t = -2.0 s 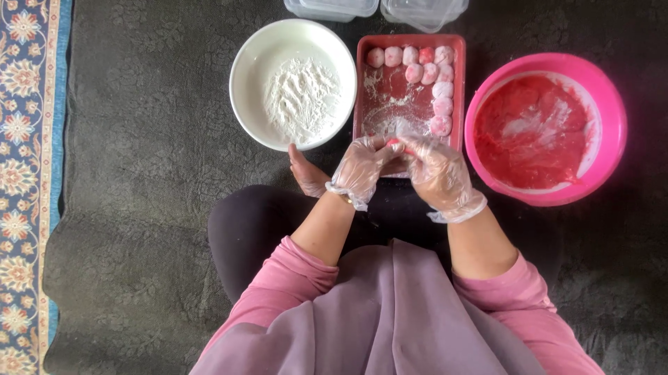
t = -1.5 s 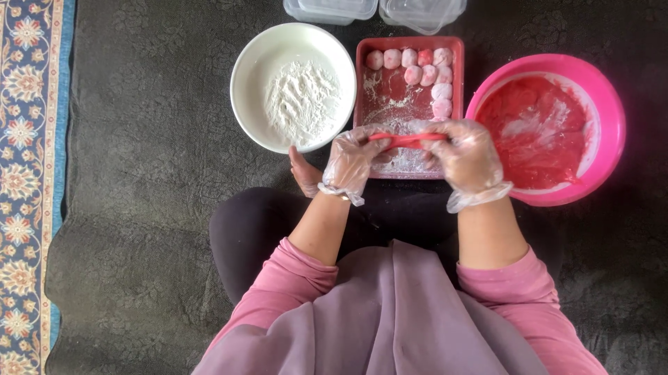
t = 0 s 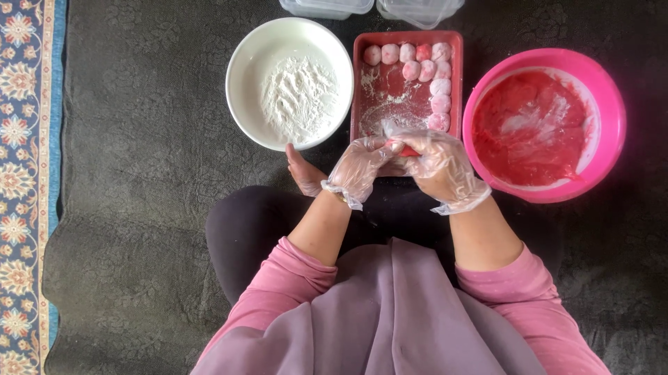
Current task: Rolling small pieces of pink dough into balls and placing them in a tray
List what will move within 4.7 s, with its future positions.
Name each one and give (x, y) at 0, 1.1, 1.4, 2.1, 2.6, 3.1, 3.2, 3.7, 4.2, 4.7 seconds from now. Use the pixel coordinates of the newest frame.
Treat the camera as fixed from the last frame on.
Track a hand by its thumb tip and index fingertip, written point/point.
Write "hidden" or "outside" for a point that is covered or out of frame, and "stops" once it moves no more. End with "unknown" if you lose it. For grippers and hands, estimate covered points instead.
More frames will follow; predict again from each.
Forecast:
piece of pink dough: (404, 149) (409, 139) (406, 140) (407, 132) (389, 133) (403, 143) (407, 140) (409, 136) (396, 135) (398, 137)
left hand: (414, 144)/(416, 142) (398, 140)/(394, 139) (396, 135)/(392, 138) (409, 142)/(408, 127) (394, 135)/(396, 120) (406, 144)/(409, 140) (401, 141)/(403, 139) (384, 130)/(387, 135) (401, 132)/(402, 134) (397, 140)/(403, 132)
right hand: (392, 159)/(392, 142) (409, 146)/(412, 135) (410, 151)/(408, 141) (413, 136)/(410, 122) (407, 153)/(396, 116) (408, 143)/(405, 142) (411, 144)/(408, 138) (444, 135)/(447, 124) (400, 140)/(395, 131) (410, 141)/(401, 108)

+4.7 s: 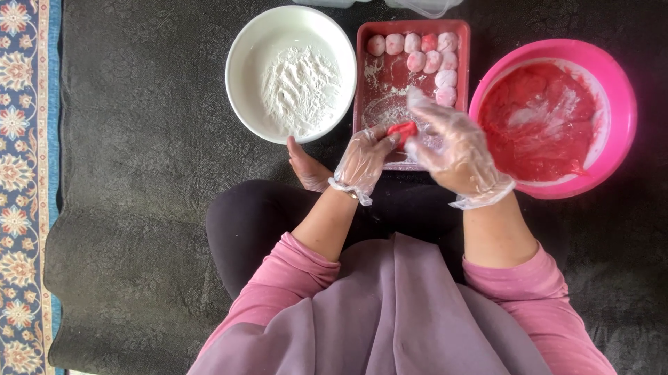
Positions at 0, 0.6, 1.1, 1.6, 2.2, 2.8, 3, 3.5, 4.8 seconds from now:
piece of pink dough: (402, 130) (409, 136) (421, 124) (388, 124) (401, 139) (410, 127) (410, 123) (398, 118) (411, 127)
left hand: (401, 134)/(407, 125) (397, 132)/(402, 131) (391, 124)/(394, 120) (403, 127)/(404, 118) (414, 138)/(418, 139) (390, 123)/(391, 122) (384, 118)/(385, 114) (407, 127)/(408, 117) (391, 125)/(389, 122)
right hand: (414, 135)/(406, 100) (421, 132)/(412, 126) (446, 120)/(451, 109) (396, 153)/(392, 114) (405, 147)/(388, 127) (435, 137)/(434, 122) (438, 132)/(440, 116) (399, 141)/(397, 122) (441, 129)/(441, 115)

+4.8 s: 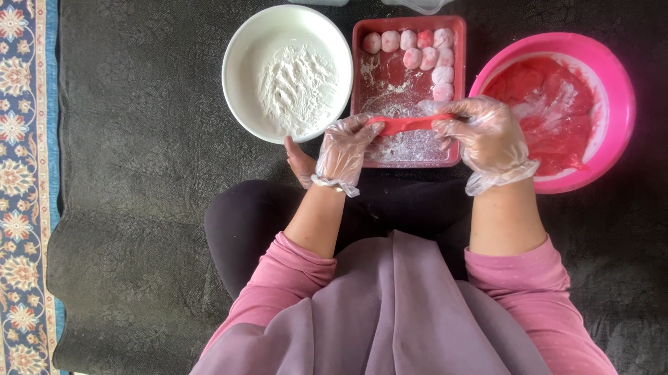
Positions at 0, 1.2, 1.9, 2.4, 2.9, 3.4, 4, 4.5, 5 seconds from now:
piece of pink dough: (408, 124) (407, 136) (409, 130) (408, 124) (398, 123) (397, 130) (405, 124) (404, 127) (390, 131)
left hand: (388, 122)/(386, 120) (412, 138)/(418, 131) (385, 124)/(386, 119) (386, 119)/(388, 118) (399, 124)/(402, 115) (404, 126)/(407, 117) (389, 119)/(390, 110) (406, 130)/(405, 125) (398, 129)/(396, 120)
right hand: (439, 125)/(439, 112) (392, 143)/(390, 123) (433, 129)/(433, 120) (425, 123)/(424, 110) (408, 129)/(403, 99) (390, 137)/(389, 110) (427, 125)/(428, 116) (417, 121)/(422, 118) (400, 150)/(392, 119)

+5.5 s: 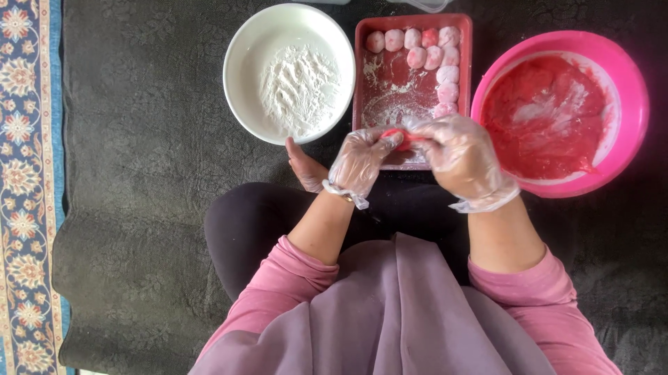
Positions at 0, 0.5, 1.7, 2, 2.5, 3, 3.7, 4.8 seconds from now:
piece of pink dough: (402, 138) (410, 128) (391, 133) stops
left hand: (404, 134)/(407, 130) (355, 128)/(385, 113) (394, 133)/(390, 126) (393, 132)/(391, 128) (392, 129)/(388, 130) (394, 130)/(390, 128) (394, 129)/(390, 127) (402, 134)/(402, 134)
right hand: (414, 141)/(408, 130) (447, 128)/(446, 115) (436, 128)/(429, 119) (486, 102)/(485, 102) (485, 124)/(485, 127) (485, 125)/(483, 127) (486, 133)/(487, 145) (401, 141)/(396, 135)

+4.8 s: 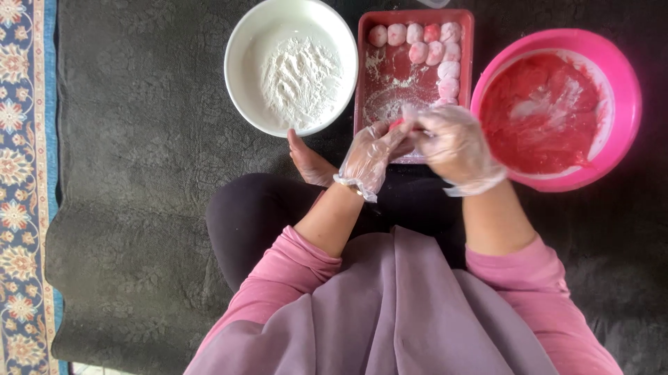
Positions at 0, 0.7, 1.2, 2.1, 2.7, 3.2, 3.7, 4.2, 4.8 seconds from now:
piece of pink dough: (398, 124) (405, 120) (409, 111) (396, 124) (410, 126) (413, 117) (395, 120) (399, 116) (406, 117)
left hand: (409, 123)/(408, 124) (405, 126)/(408, 118) (388, 109)/(388, 101) (403, 114)/(405, 110) (395, 115)/(400, 119) (410, 119)/(408, 111) (401, 118)/(399, 108) (402, 113)/(399, 102) (400, 115)/(399, 114)
right hand: (406, 131)/(402, 124) (404, 129)/(407, 109) (442, 107)/(444, 100) (408, 117)/(413, 97) (422, 118)/(422, 111) (441, 106)/(437, 98) (404, 129)/(404, 102) (395, 130)/(407, 93) (422, 124)/(419, 111)

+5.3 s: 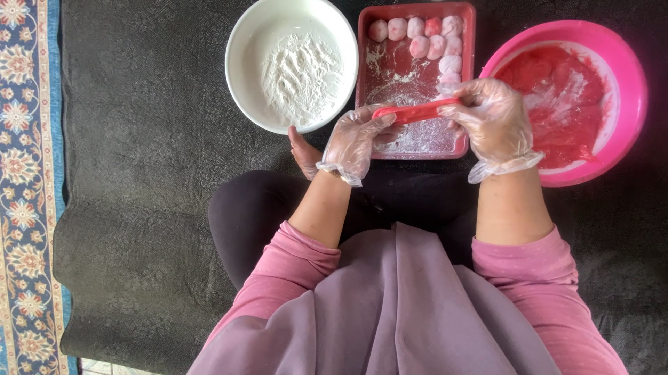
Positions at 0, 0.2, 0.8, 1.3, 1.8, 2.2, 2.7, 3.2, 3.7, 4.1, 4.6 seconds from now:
piece of pink dough: (415, 111) (423, 106) (399, 115) (409, 121) (412, 119) (415, 113) (415, 110) (391, 111) (408, 117) (412, 117) (417, 113)
left hand: (399, 116)/(397, 106) (405, 115)/(403, 105) (401, 114)/(401, 104) (416, 123)/(417, 119) (403, 114)/(401, 112) (393, 107)/(391, 103) (400, 112)/(395, 104) (395, 114)/(393, 101) (414, 119)/(412, 110) (401, 116)/(401, 111) (394, 108)/(395, 101)
right hand: (442, 109)/(451, 95) (439, 101)/(448, 94) (419, 113)/(418, 90) (404, 129)/(400, 111) (427, 124)/(427, 113) (444, 115)/(445, 99) (434, 104)/(442, 103) (412, 124)/(402, 107) (402, 124)/(407, 108) (431, 120)/(430, 111) (447, 113)/(453, 103)

